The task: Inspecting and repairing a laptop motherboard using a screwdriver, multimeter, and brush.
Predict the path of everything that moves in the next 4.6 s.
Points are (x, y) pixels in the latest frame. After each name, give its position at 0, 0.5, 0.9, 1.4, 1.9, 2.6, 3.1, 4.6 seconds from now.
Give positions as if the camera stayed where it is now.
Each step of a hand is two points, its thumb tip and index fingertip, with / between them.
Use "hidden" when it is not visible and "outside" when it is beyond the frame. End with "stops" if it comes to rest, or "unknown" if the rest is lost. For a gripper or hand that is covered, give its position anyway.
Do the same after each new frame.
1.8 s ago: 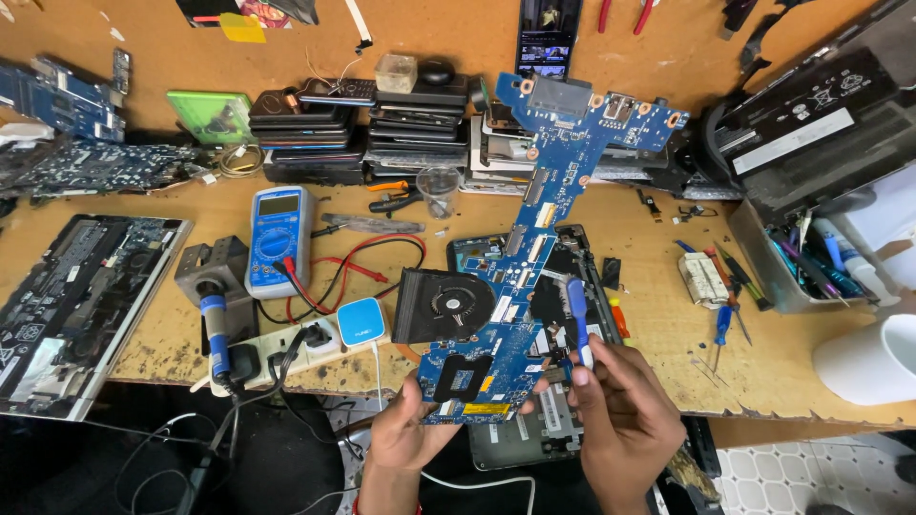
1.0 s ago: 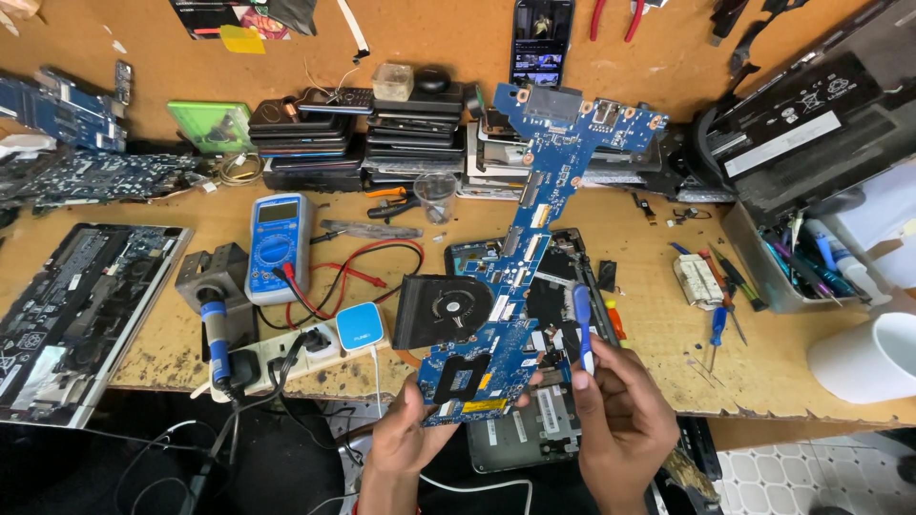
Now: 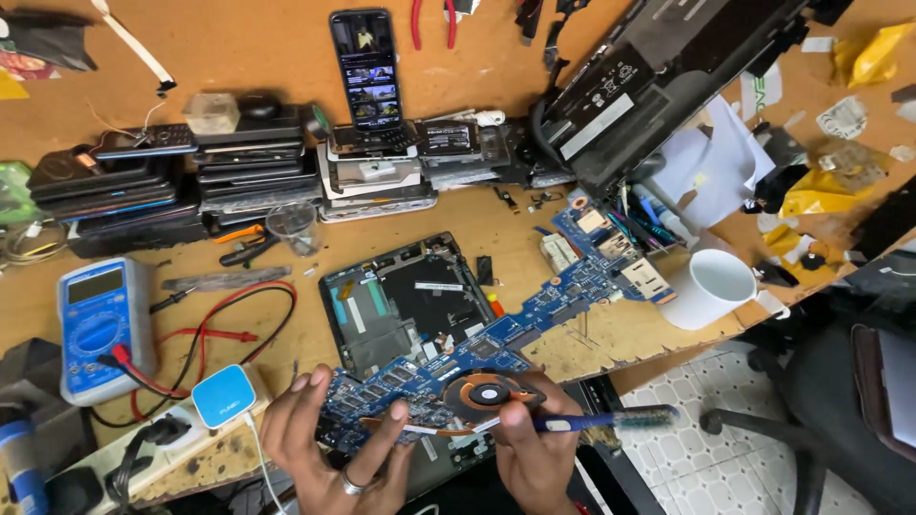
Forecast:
blue laptop motherboard with fan: (512, 329) (515, 327) (513, 328) (511, 329) (507, 327) (459, 327) (254, 373) (277, 363)
blue and white toothbrush: (580, 422) (581, 419) (579, 418) (577, 419) (582, 415) (561, 409) (463, 393) (452, 373)
left hand: (418, 428)/(407, 408) (416, 424)/(407, 406) (415, 427)/(407, 405) (411, 424)/(407, 399) (419, 426)/(412, 398) (430, 441)/(408, 384) (173, 493)/(281, 359) (177, 509)/(315, 371)
right hand: (515, 403)/(494, 385) (514, 403)/(496, 384) (514, 402)/(502, 389) (515, 404)/(501, 395) (515, 399)/(498, 395) (492, 408)/(488, 383) (426, 420)/(431, 366) (451, 398)/(460, 362)

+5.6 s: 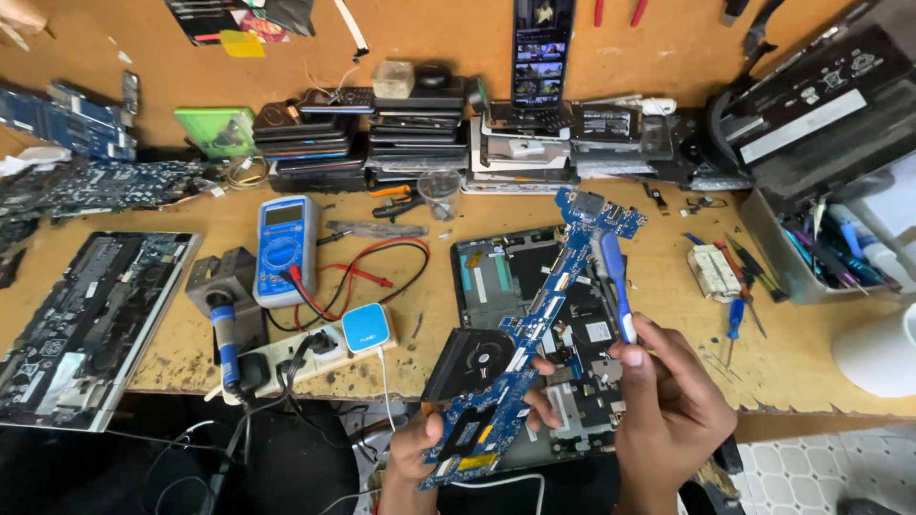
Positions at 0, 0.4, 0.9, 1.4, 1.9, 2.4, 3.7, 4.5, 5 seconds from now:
blue laptop motherboard with fan: (527, 340) (546, 343) (545, 342) (551, 343) (520, 325) (526, 335) (421, 315) (411, 343) (371, 357)
blue and white toothbrush: (627, 318) (643, 306) (637, 305) (627, 305) (718, 301) (659, 307) (554, 324) (486, 367) (418, 346)
left hand: (437, 418)/(520, 346) (452, 427)/(535, 363) (448, 428)/(532, 362) (452, 430)/(537, 368) (414, 391)/(514, 337) (387, 386)/(513, 344) (411, 373)/(395, 293) (420, 396)/(355, 304) (386, 393)/(291, 323)
right hand: (626, 347)/(642, 317) (639, 335)/(655, 304) (643, 334)/(653, 310) (644, 335)/(654, 312) (715, 335)/(723, 308) (668, 340)/(661, 312) (569, 348)/(563, 322) (492, 387)/(498, 350) (431, 369)/(419, 337)

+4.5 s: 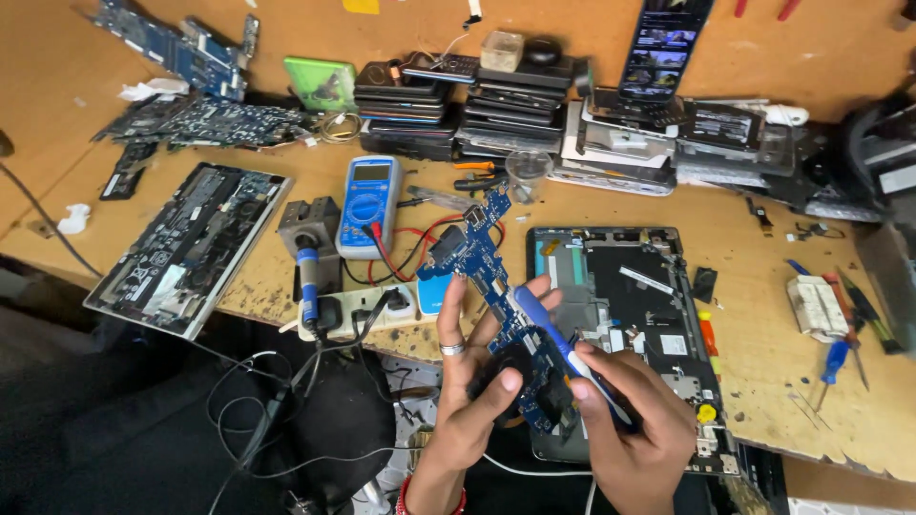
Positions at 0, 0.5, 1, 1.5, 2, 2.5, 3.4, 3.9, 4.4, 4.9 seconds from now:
blue laptop motherboard with fan: (512, 318) (470, 324) (477, 327) (481, 328) (483, 328) (487, 325) (486, 320) (505, 325) (458, 324) (352, 332)
blue and white toothbrush: (572, 358) (499, 326) (472, 323) (477, 320) (485, 317) (504, 302) (746, 283) (762, 317) stops
left hand: (517, 371)/(460, 270) (477, 362)/(400, 277) (487, 368)/(418, 282) (488, 365)/(419, 285) (491, 367)/(421, 285) (493, 368)/(425, 285) (504, 376)/(460, 293) (524, 382)/(486, 283) (431, 350)/(418, 278) (339, 377)/(331, 325)
right hand: (577, 379)/(590, 343) (522, 348)/(517, 314) (504, 350)/(493, 333) (512, 341)/(496, 321) (520, 341)/(503, 318) (533, 335)/(518, 304) (750, 343)/(748, 292) (769, 357)/(778, 327) (723, 364)/(719, 341) (739, 367)/(742, 349)

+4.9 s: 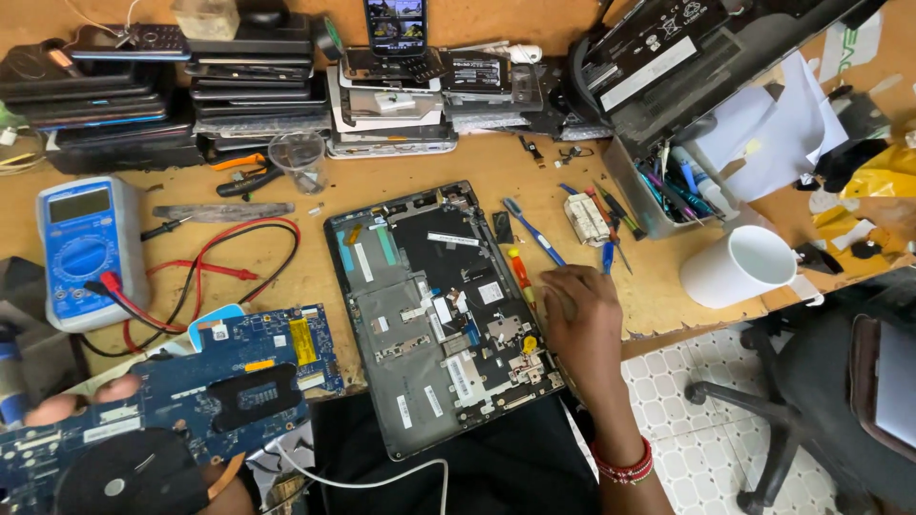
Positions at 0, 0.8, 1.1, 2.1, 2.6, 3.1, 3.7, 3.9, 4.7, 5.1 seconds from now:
blue laptop motherboard with fan: (93, 433) outside (116, 459) (443, 432) (443, 429) (443, 431) (449, 427) stops
red and yellow screwdriver: (522, 276) (545, 261) (552, 255) (545, 391) (536, 409) (535, 402) (527, 414) (522, 418) (524, 415) (524, 409)
left hand: (86, 506)/(55, 438) outside outside/(10, 430) (350, 500)/(426, 343) (355, 493)/(423, 360) (375, 497)/(420, 359) (404, 498)/(433, 360) (408, 499)/(429, 362) (409, 503)/(434, 365) (414, 500)/(438, 362)
right hand: (546, 292)/(544, 276) (549, 288)/(547, 258) (550, 281)/(553, 252) (487, 373)/(516, 357) (466, 403)/(497, 377) (487, 401)/(513, 366) (461, 369)/(497, 369) (456, 374)/(481, 370) (461, 367)/(490, 366) (459, 369)/(487, 362)

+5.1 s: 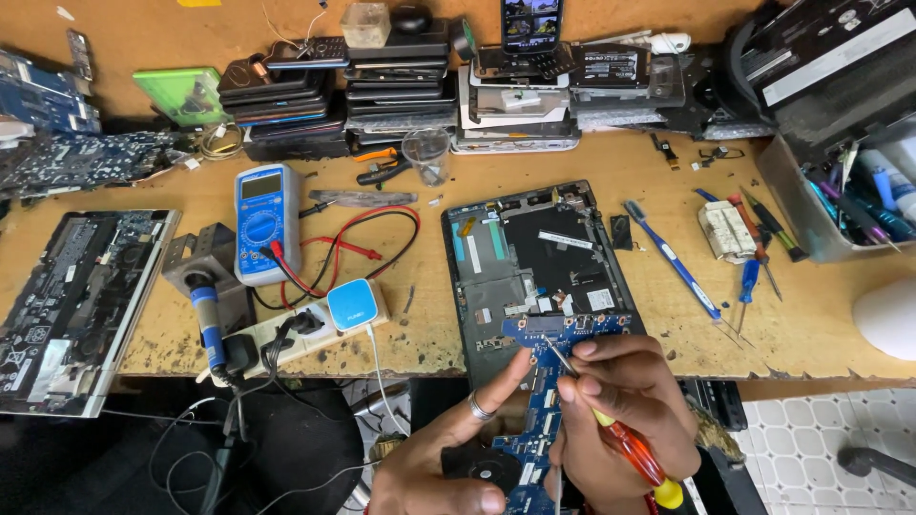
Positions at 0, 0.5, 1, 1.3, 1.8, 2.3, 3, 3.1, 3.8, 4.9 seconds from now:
left hand: (493, 499)/(531, 367) (490, 500)/(533, 374) (494, 497)/(537, 367) (488, 504)/(529, 375) (497, 501)/(534, 369) (489, 496)/(527, 361) (472, 481)/(525, 353) (467, 460)/(528, 356) (494, 456)/(526, 335) (494, 464)/(516, 354)
right hand: (553, 379)/(584, 377) (563, 379)/(595, 386) (565, 376)/(597, 382) (562, 388)/(594, 392) (564, 374)/(592, 378) (566, 380)/(596, 382) (558, 369)/(588, 372) (561, 370)/(593, 374) (560, 373)/(593, 374) (552, 384)/(577, 386)

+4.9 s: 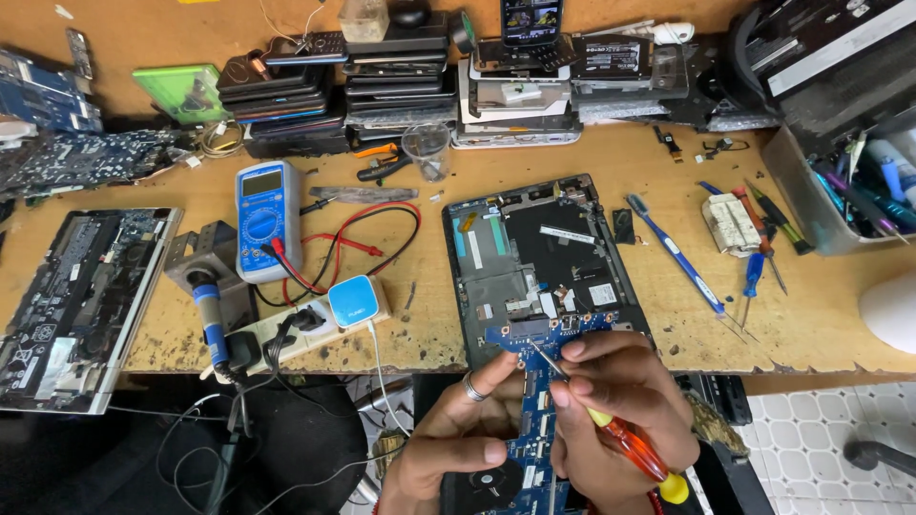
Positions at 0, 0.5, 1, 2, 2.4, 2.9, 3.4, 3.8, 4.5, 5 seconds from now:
left hand: (494, 458)/(516, 349) (496, 456)/(518, 354) (493, 464)/(516, 358) (497, 464)/(529, 354) (497, 461)/(527, 354) (493, 463)/(528, 358) stops

